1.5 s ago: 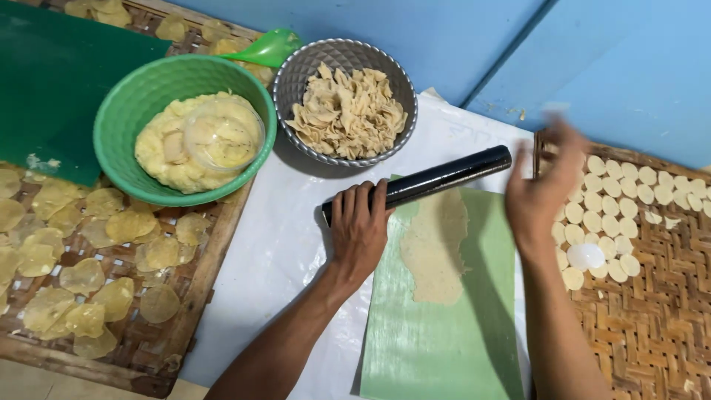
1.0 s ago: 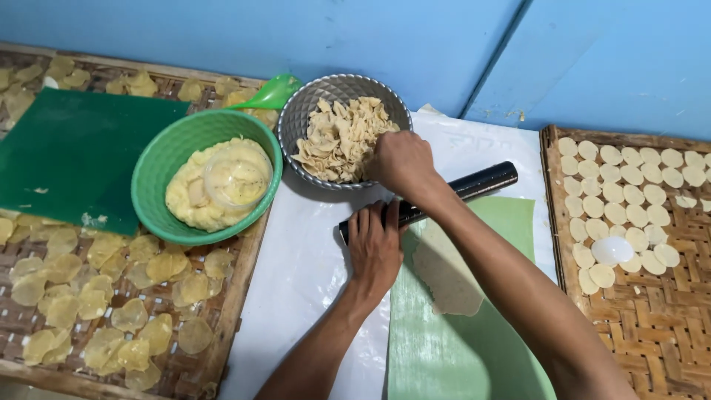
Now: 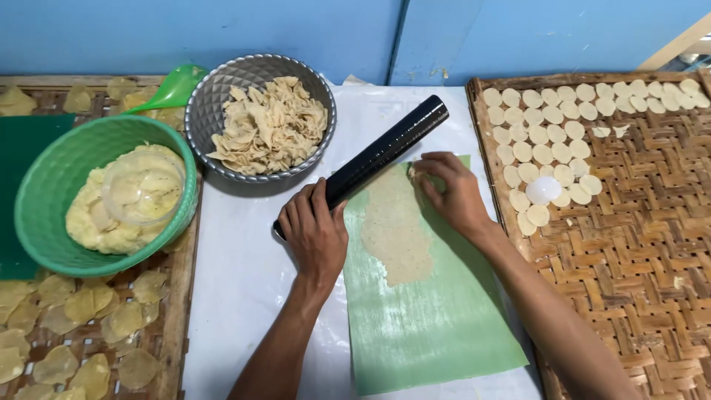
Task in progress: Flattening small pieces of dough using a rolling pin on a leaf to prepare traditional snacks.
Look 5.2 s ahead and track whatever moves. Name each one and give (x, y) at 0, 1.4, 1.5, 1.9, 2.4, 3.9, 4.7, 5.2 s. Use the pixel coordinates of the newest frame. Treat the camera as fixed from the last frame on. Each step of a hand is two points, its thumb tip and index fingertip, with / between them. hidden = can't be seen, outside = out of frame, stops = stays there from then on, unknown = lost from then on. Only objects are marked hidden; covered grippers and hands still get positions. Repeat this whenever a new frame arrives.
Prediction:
black rolling pin: (360, 168) (358, 162) (359, 161) (358, 164) (359, 164) (385, 220) (370, 198) (378, 172)
small dough scrap: (412, 172) (409, 214) (408, 217) (409, 223) (403, 219) (399, 238) stops
left hand: (346, 198)/(322, 179) (339, 199)/(313, 182) (340, 200)/(314, 180) (339, 203)/(313, 182) (341, 202)/(315, 183) (380, 233)/(350, 194) (357, 218)/(340, 192) (354, 210)/(341, 207)
right hand: (420, 179)/(414, 167) (414, 217)/(412, 210) (415, 227)/(408, 216) (422, 223)/(417, 209) (411, 224)/(404, 214) (406, 189)/(399, 162) (386, 121)/(391, 102) (423, 175)/(427, 154)

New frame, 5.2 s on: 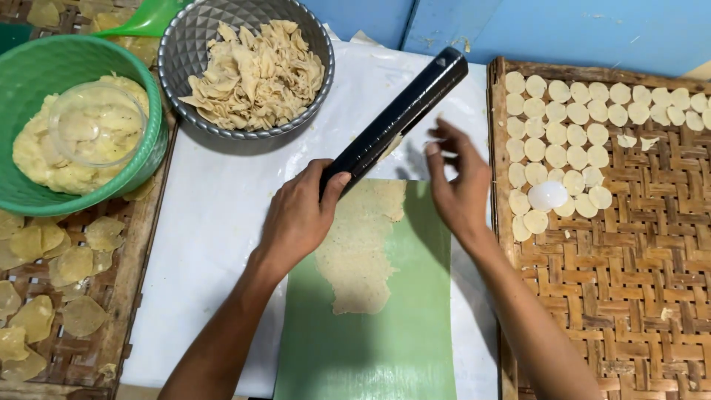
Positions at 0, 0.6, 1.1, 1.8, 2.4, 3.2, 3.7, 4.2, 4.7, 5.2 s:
black rolling pin: (380, 137) (376, 125) (394, 171) (382, 204) (385, 212) (402, 251) (383, 189) (380, 158) (396, 109) (398, 108)
thin dough strip: hidden hidden hidden hidden hidden hidden hidden (388, 169) (409, 127) (425, 144)
left hand: (347, 176)/(335, 169) (350, 183)/(328, 165) (368, 209)/(346, 175) (370, 205)/(353, 168) (373, 238)/(352, 193) (372, 264)/(372, 245) (366, 181)/(342, 149) (354, 179)/(340, 143) (355, 163)/(328, 137) (362, 159)/(330, 136)
right hand: (429, 147)/(438, 123) (415, 208)/(417, 197) (418, 220)/(413, 202) (416, 169)/(419, 139) (427, 214)/(435, 176) (454, 255)/(460, 234) (408, 167)/(406, 140) (423, 100)/(427, 73) (418, 151)/(412, 126) (430, 148)/(426, 147)

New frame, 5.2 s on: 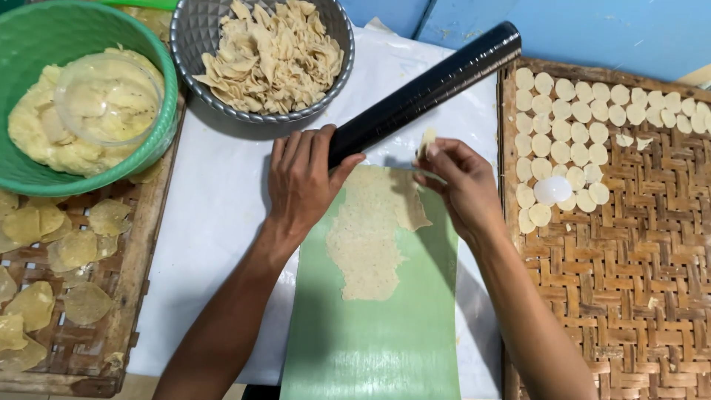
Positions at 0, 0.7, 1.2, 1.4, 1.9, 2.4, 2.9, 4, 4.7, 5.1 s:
black rolling pin: (407, 104) (413, 108) (412, 111) (413, 110) (415, 109) (418, 191) (381, 215) (382, 221) (398, 155) (405, 149)
thin dough strip: (427, 143) (404, 226) (410, 228) (407, 236) (403, 232) (403, 229) hidden hidden hidden hidden
left hand: (365, 156)/(332, 129) (371, 159)/(339, 130) (369, 161)/(339, 134) (370, 161)/(340, 134) (371, 161)/(340, 133) (380, 219)/(359, 184) (355, 199)/(338, 173) (331, 241)/(329, 207) (343, 183)/(331, 154) (350, 177)/(336, 148)
right hand: (432, 148)/(427, 147) (410, 235)/(413, 226) (423, 234)/(423, 233) (423, 231)/(419, 229) (416, 238)/(411, 233) (460, 240)/(463, 223) (418, 183)/(415, 153) (421, 200)/(430, 166) (325, 75)/(322, 53) (326, 51)/(329, 51)

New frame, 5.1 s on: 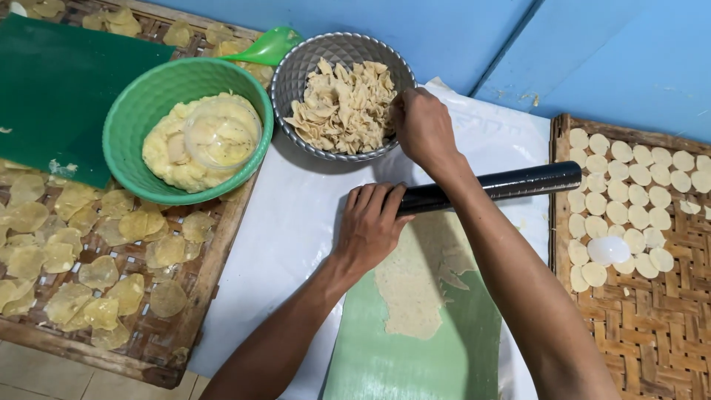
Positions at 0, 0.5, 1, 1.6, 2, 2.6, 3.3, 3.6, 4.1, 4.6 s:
black rolling pin: (467, 191) (465, 192) (467, 190) (464, 189) (462, 190) (459, 190) (458, 188) (459, 187) (457, 184) (443, 180)
crumpled clump of dough scraps: hidden hidden hidden hidden hidden hidden hidden (381, 114) (399, 104) (508, 227)
left hand: (413, 213)/(404, 186) (417, 212)/(404, 187) (414, 212)/(405, 186) (411, 212)/(404, 186) (410, 211)/(403, 188) (411, 210)/(402, 187) (410, 211)/(400, 188) (405, 213)/(400, 186) (408, 209)/(398, 181) (405, 208)/(389, 185)
right hand: (397, 111)/(399, 111) (356, 84)/(350, 101) (371, 83)/(366, 68) (358, 115)/(354, 106) (368, 102)/(367, 95) (358, 121)/(358, 113) (371, 140)/(372, 127) (381, 112)/(380, 105) (399, 100)/(394, 89) (507, 230)/(517, 220)

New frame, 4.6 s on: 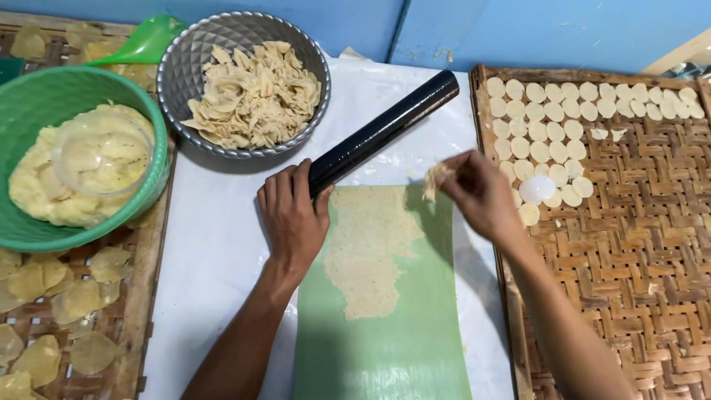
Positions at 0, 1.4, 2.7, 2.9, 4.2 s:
black rolling pin: (362, 146) (362, 145) (398, 213) (392, 221) (385, 211)
crumpled clump of dough scraps: (434, 180) (416, 200) (399, 240) stops
left hand: (332, 183)/(308, 161) (330, 184)/(309, 161) (356, 238)/(354, 204) (356, 243)/(353, 213) (359, 222)/(332, 183)
right hand: (435, 183)/(444, 170) (425, 191)/(425, 187) (432, 195)/(438, 159) (417, 206)/(416, 173) (404, 181)/(402, 151)

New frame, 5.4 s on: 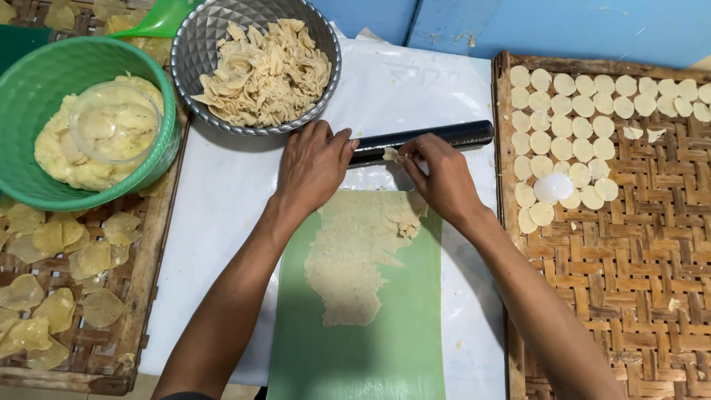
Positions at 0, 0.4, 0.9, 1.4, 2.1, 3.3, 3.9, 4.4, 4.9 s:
black rolling pin: (389, 147) (393, 145) (390, 141) (409, 204) (390, 196) (389, 165) (383, 154) (385, 156) (387, 195)
small dough flake: (391, 154) (430, 213) (428, 210) hidden hidden hidden hidden hidden hidden
left hand: (354, 143)/(348, 134) (359, 140)/(350, 134) (361, 167)/(350, 138) (364, 227)/(368, 192) (373, 206)/(363, 166) (367, 155)/(362, 146) (359, 130)/(348, 137) (377, 170)/(362, 142) (379, 218)/(359, 178)
right hand: (403, 159)/(401, 154) (439, 214)/(435, 203) (439, 217)/(431, 199) (436, 255)/(437, 239) (423, 185)/(431, 150) (453, 130)/(448, 113) (435, 187)/(437, 186) (434, 239)/(423, 228) (387, 345)/(381, 298)

